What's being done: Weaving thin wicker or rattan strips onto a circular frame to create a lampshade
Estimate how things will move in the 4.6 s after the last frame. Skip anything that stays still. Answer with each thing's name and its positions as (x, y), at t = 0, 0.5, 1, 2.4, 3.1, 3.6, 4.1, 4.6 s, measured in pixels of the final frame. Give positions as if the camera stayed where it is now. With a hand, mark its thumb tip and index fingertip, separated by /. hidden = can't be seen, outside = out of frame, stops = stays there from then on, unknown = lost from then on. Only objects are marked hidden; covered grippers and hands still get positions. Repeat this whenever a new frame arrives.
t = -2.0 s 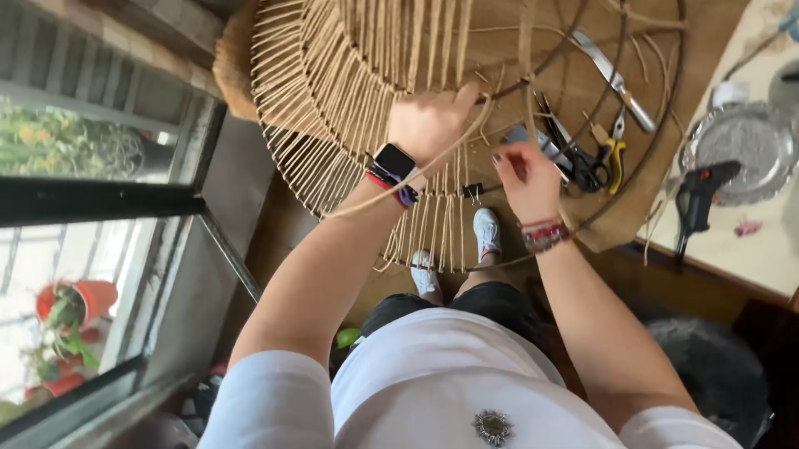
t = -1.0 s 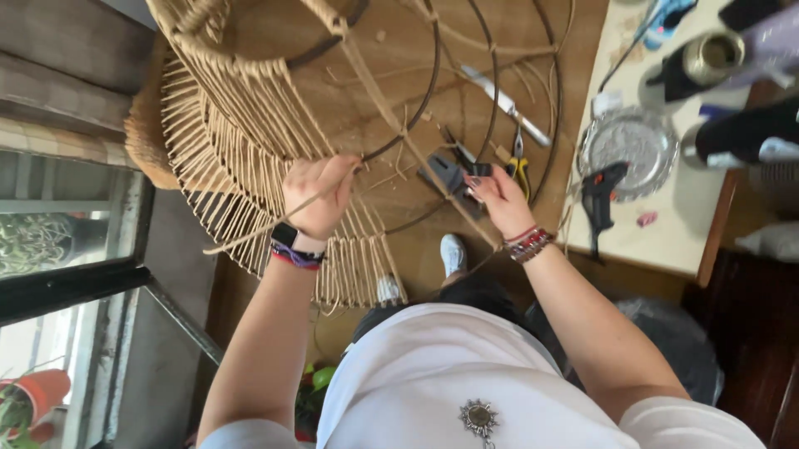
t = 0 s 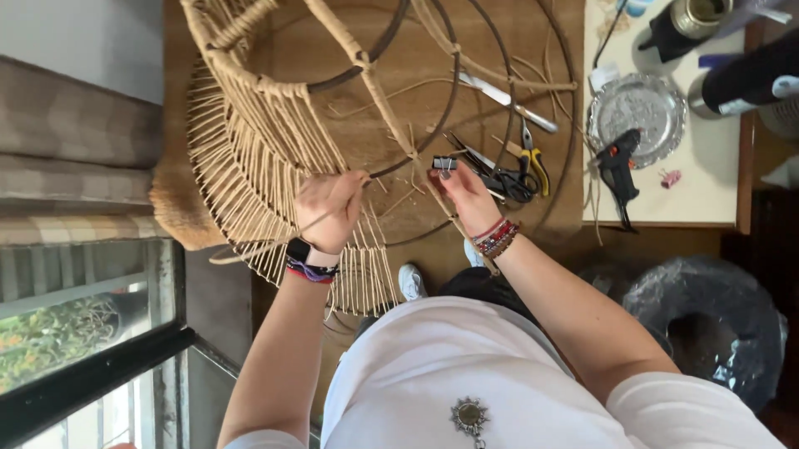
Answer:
black binder clip: (444, 163) (502, 140) (515, 147) stops
long thin rattan strip: (306, 227) (311, 267) (372, 234) (396, 254) (428, 235) (429, 298) (408, 297) (415, 310)
left hand: (359, 182)/(362, 182) (342, 231)/(355, 218) (367, 252)/(394, 239) (394, 256)/(412, 257) (426, 230)/(430, 233) (410, 301)/(405, 286) (405, 315)/(417, 317) (409, 323)/(420, 331)
right hand: (451, 176)/(445, 168) (521, 146)/(513, 149) (373, 178)/(365, 178) (367, 183)/(367, 185) (412, 249)/(400, 245) (402, 250)/(397, 248) (465, 358)/(456, 341) (427, 319)/(420, 311)

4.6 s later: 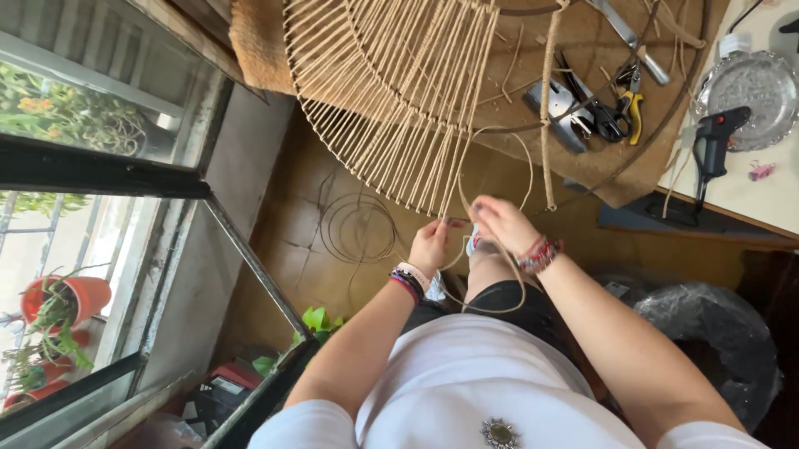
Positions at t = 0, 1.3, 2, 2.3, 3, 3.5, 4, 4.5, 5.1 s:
long thin rattan strip: (464, 206) (506, 250) (470, 243) (519, 198) (470, 248) (465, 243) (467, 243) (456, 266) (500, 248)
left hand: (451, 219)/(458, 232) (455, 240)/(442, 241) (463, 226)/(467, 246) (451, 238)/(440, 239) (462, 228)/(466, 244) (460, 228)/(461, 246) (457, 230)/(459, 245) (464, 233)/(475, 243) (474, 235)/(469, 256)
right hand: (477, 214)/(469, 208) (524, 186)/(514, 181) (470, 295)/(472, 304) (574, 118)/(556, 131) (478, 289)/(474, 292) (484, 277)/(486, 289) (487, 245)/(473, 241) (483, 284)/(484, 295) (475, 271)/(473, 266)

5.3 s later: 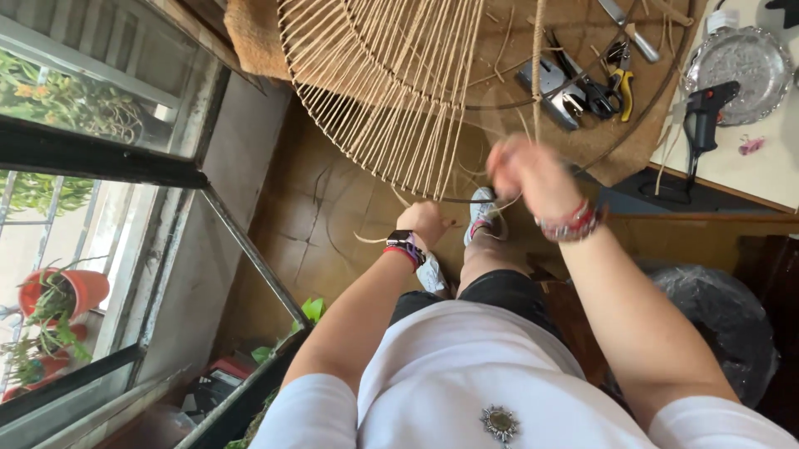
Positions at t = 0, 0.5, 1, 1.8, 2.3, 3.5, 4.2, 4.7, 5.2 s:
long thin rattan strip: (493, 210) (498, 199) (468, 190) (496, 155) (478, 180) (448, 229) (441, 156) (471, 199) (465, 198)
left hand: (456, 220)/(439, 222) (452, 217)/(439, 221) (451, 218)/(440, 220) (451, 224)/(438, 229) (452, 224)/(443, 231) (444, 219)/(444, 214) (417, 174)/(415, 170) (437, 231)/(446, 231) (444, 245)/(430, 251)
right hand: (505, 166)/(492, 175) (512, 139)/(496, 144) (502, 171)/(492, 175) (486, 173)/(471, 181) (483, 167)/(468, 169) (475, 219)/(465, 208) (456, 175)/(451, 172) (488, 253)/(478, 256) (476, 248)/(458, 238)

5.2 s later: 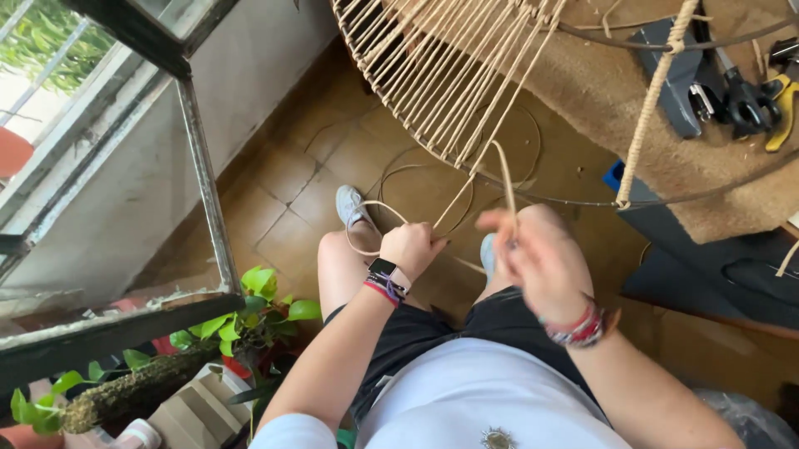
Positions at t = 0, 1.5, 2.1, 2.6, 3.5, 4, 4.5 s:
long thin rattan strip: (506, 181) (484, 241) (522, 192) (497, 203) (457, 229) (465, 244) (459, 241)
left hand: (449, 244)/(427, 246) (466, 252)/(459, 276) (455, 245)/(436, 255) (448, 249)/(434, 253) (457, 251)/(441, 266) (462, 258)/(463, 270) (465, 270)/(452, 286)
right hand: (501, 250)/(478, 227) (478, 274)/(473, 260) (513, 253)/(488, 232) (506, 251)/(492, 273) (501, 287)/(487, 291) (492, 301)/(487, 301) (498, 303)/(483, 291)

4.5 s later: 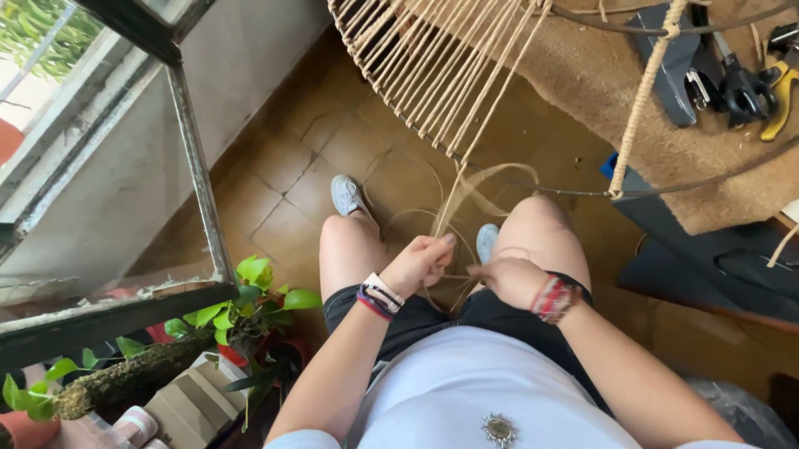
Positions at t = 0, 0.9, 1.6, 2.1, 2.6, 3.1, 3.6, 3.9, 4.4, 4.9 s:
long thin rattan strip: (449, 218) (456, 250) (455, 216) (458, 195) (462, 248) (456, 251) (466, 199) (480, 113) (548, 43) outside
left hand: (455, 246)/(441, 263) (446, 240)/(438, 257) (448, 243)/(446, 243) (451, 233)/(434, 242) (463, 238)/(468, 242) (440, 231)/(416, 232) (467, 154)/(468, 173) (504, 96)/(505, 98) (479, 154)/(484, 156) outside
right hand: (488, 281)/(473, 269) (483, 258)/(473, 247) (481, 259)/(472, 261) (523, 192)/(507, 192) (465, 251)/(470, 256) (491, 231)/(464, 203) (487, 258)/(484, 217) (519, 126)/(508, 126) outside/(581, 2) (566, 19)/outside

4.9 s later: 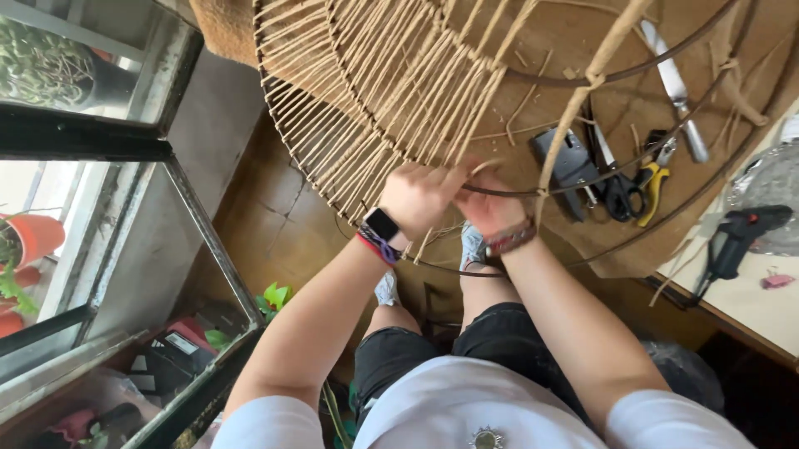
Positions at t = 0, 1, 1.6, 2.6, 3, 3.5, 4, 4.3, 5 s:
long thin rattan strip: (481, 167) (435, 275) (451, 280) (442, 285) (430, 309) (532, 352) (493, 230) (426, 283) (462, 290)
left hand: (461, 185)/(457, 178) (435, 284)/(441, 293) (434, 290)/(432, 292) (439, 296)/(453, 305) (431, 290)/(437, 286) (423, 301)/(414, 276) (423, 281)/(428, 282) (419, 296)/(435, 297) (427, 295)/(417, 281)
right hand: (483, 173)/(479, 163) (440, 352)/(440, 361) (447, 322)/(438, 317) (440, 381)/(446, 398) (450, 339)/(441, 346) (460, 311)/(434, 310) (490, 254)/(477, 245) (433, 364)/(432, 357) (474, 272)/(458, 264)

